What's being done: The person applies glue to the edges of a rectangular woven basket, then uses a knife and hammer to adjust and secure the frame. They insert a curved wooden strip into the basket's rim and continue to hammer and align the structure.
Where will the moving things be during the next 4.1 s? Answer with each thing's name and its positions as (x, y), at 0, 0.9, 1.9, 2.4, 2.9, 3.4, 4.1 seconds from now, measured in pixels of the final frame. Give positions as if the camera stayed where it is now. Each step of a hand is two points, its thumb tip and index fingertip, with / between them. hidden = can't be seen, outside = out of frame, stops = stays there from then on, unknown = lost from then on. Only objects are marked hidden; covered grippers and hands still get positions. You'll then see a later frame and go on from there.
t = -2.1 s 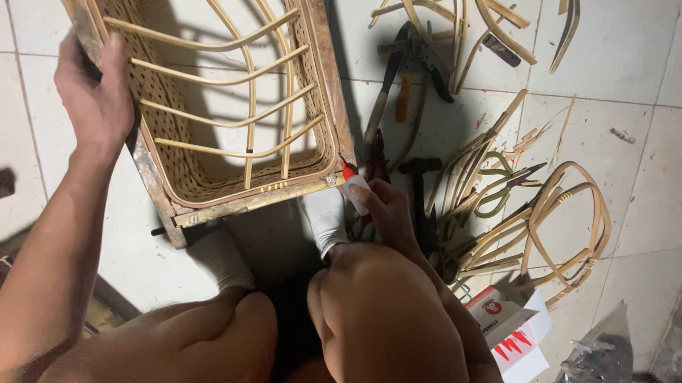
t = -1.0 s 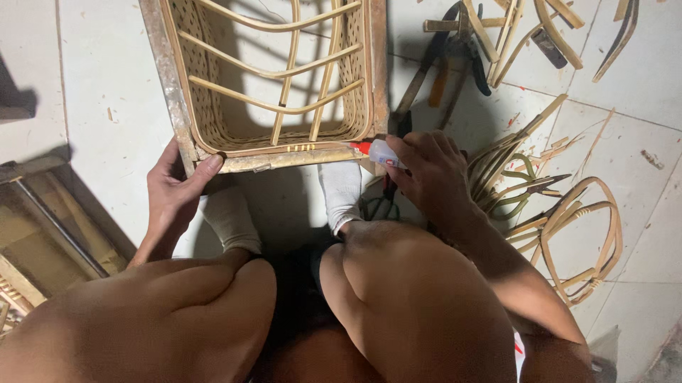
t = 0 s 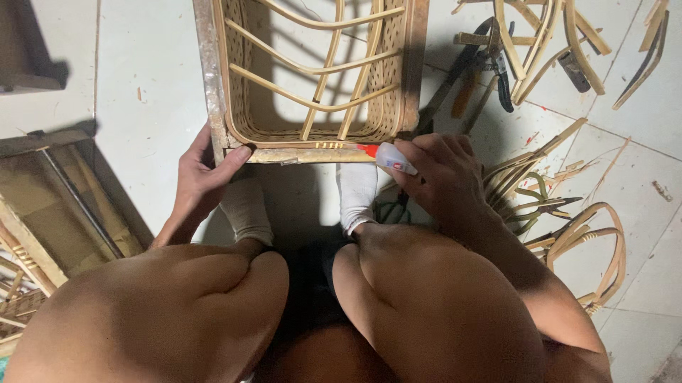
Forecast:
woven basket in wooden frame: (314, 43) (313, 34) (314, 23) (314, 23) (321, 18) (321, 19) (312, 12)
glue bottle with red nozzle: (391, 159) (361, 159) (307, 158) (300, 160) (279, 90) (213, 68) outside
left hand: (246, 154)/(222, 116) (245, 158)/(220, 110) (243, 161)/(214, 113) (243, 162)/(212, 114) (236, 157)/(211, 111) (225, 149)/(207, 111) (225, 148)/(207, 111)
right hand: (395, 171)/(399, 147) (361, 172)/(362, 144) (311, 171)/(309, 143) (310, 175)/(305, 147) (293, 84)/(279, 64) (224, 59)/(203, 43) outside

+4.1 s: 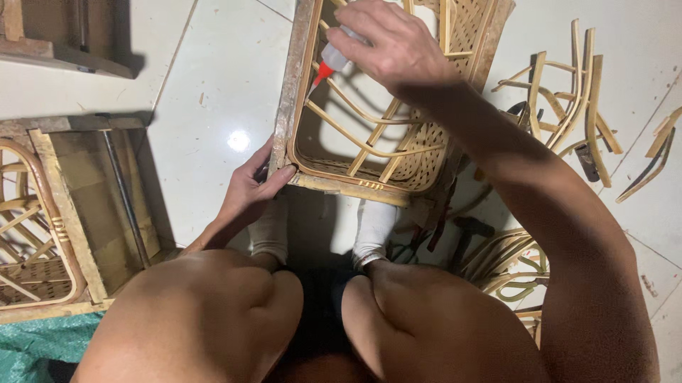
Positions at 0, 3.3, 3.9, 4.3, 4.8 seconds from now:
glue bottle with red nozzle: (337, 53) outside outside outside outside
left hand: (289, 170)/(277, 134) (294, 159)/(286, 130) (298, 166)/(284, 137) (300, 167)/(287, 138) (296, 174)/(283, 148)
right hand: (356, 44)/(342, 32) outside outside outside outside

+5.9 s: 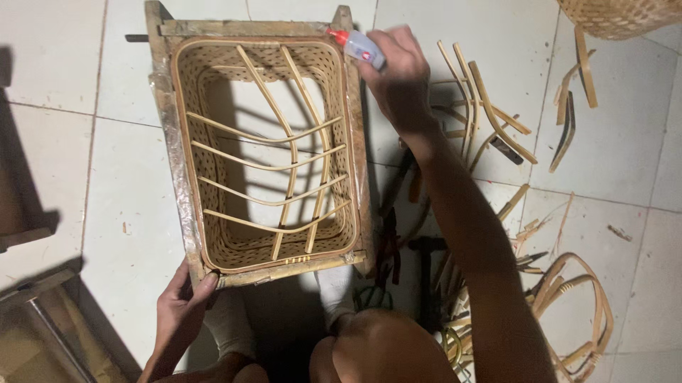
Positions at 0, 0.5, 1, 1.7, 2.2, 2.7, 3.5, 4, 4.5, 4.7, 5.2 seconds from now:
glue bottle with red nozzle: (361, 48) (360, 138) (362, 166) (362, 191) (357, 163) (365, 212) (375, 266) (380, 260) (372, 261) (367, 263) (353, 266)
left hand: (211, 280)/(195, 257) (209, 275)/(198, 251) (207, 276)/(197, 251) (208, 273)/(198, 250) (208, 275)/(198, 249) (210, 271)/(201, 248) (208, 278)/(199, 255) (217, 282)/(200, 249) (214, 282)/(197, 244) (216, 281)/(196, 242) (215, 280)/(192, 242)
right hand: (368, 53)/(368, 42) (362, 139)/(363, 152) (367, 166)/(362, 175) (364, 187)/(362, 196) (360, 165)/(358, 177) (368, 211)/(365, 222) (374, 271)/(371, 269) (382, 273)/(385, 248) (380, 275)/(379, 252) (375, 273)/(376, 252) (360, 277)/(360, 257)

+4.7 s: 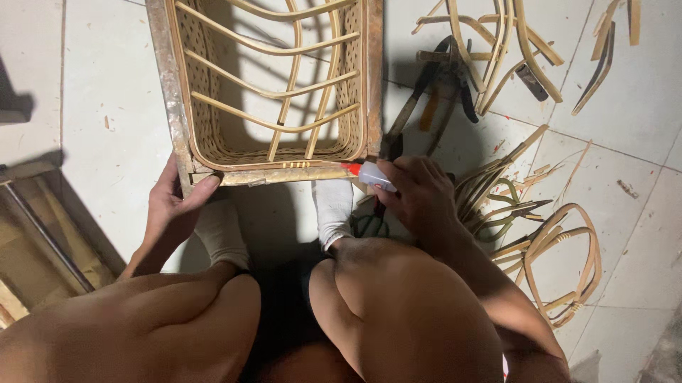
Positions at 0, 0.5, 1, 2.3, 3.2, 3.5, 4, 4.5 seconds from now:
woven basket in wooden frame: (272, 53) (272, 50) (278, 44) (277, 32) (272, 36) (270, 43) (253, 61) (254, 61)
glue bottle with red nozzle: (372, 176) (348, 180) (316, 185) (119, 67) (111, 17) outside (395, 105) (383, 41)
left hand: (214, 181)/(196, 142) (214, 179)/(192, 141) (212, 178)/(187, 134) (166, 148)/(159, 126) (166, 149)/(162, 126) (176, 153)/(173, 134) (166, 101)/(166, 88) (165, 105)/(164, 93)
right hand: (379, 189)/(382, 163) (363, 190)/(365, 166) (350, 188)/(347, 166) (195, 58)/(156, 47) (180, 14)/(153, 0) outside (377, 127)/(370, 125) (367, 66)/(361, 76)

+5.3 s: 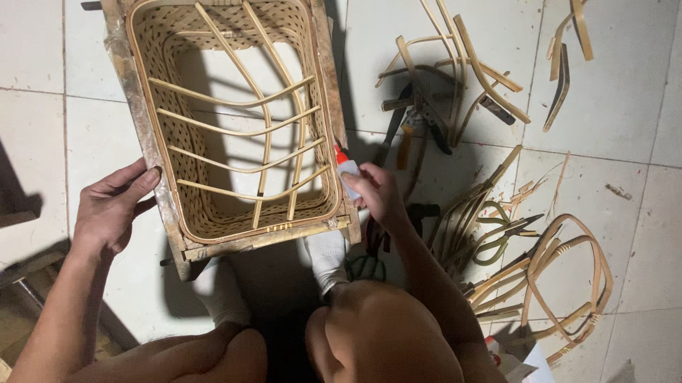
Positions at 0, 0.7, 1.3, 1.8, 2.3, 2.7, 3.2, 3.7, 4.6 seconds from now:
woven basket in wooden frame: (234, 117) (246, 111) (234, 128) (250, 132) (231, 133) (149, 13) (205, 88) (211, 91) (190, 110)
glue bottle with red nozzle: (348, 174) (396, 185) (447, 186) (431, 181) stops
left hand: (153, 175)/(152, 163) (150, 171)/(151, 156) (110, 114)/(137, 123) (65, 14)/(125, 41) outside outside (163, 248)/(139, 220) (198, 257)/(182, 265) (245, 252)/(226, 198)
right hand: (351, 177)/(347, 182) (392, 193)/(393, 194) (431, 174)/(442, 170) (428, 181)/(432, 175) (334, 28)/(311, 42) outside (312, 228)/(316, 214) (309, 212)/(315, 203) (365, 258)/(368, 245)

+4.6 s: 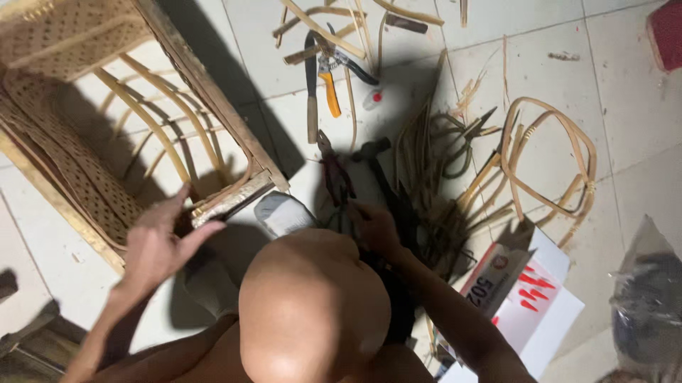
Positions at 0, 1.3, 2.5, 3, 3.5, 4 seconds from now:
woven basket in wooden frame: (123, 112) (143, 133) (141, 131) (102, 144) (131, 129) (134, 129)
dark-bladed knife: (311, 90) (327, 168) (279, 179) (229, 185) (152, 282) (164, 273)
left hand: (221, 228)/(187, 184) (256, 216)/(238, 177) (241, 204)/(241, 168) (226, 225)/(193, 182) (120, 251)/(89, 232) (131, 244)/(88, 225)
right hand: (350, 210)/(350, 198) (345, 182)/(330, 159) (305, 190)/(292, 167) (278, 198)/(246, 170) (178, 293)/(171, 261) (182, 285)/(182, 253)

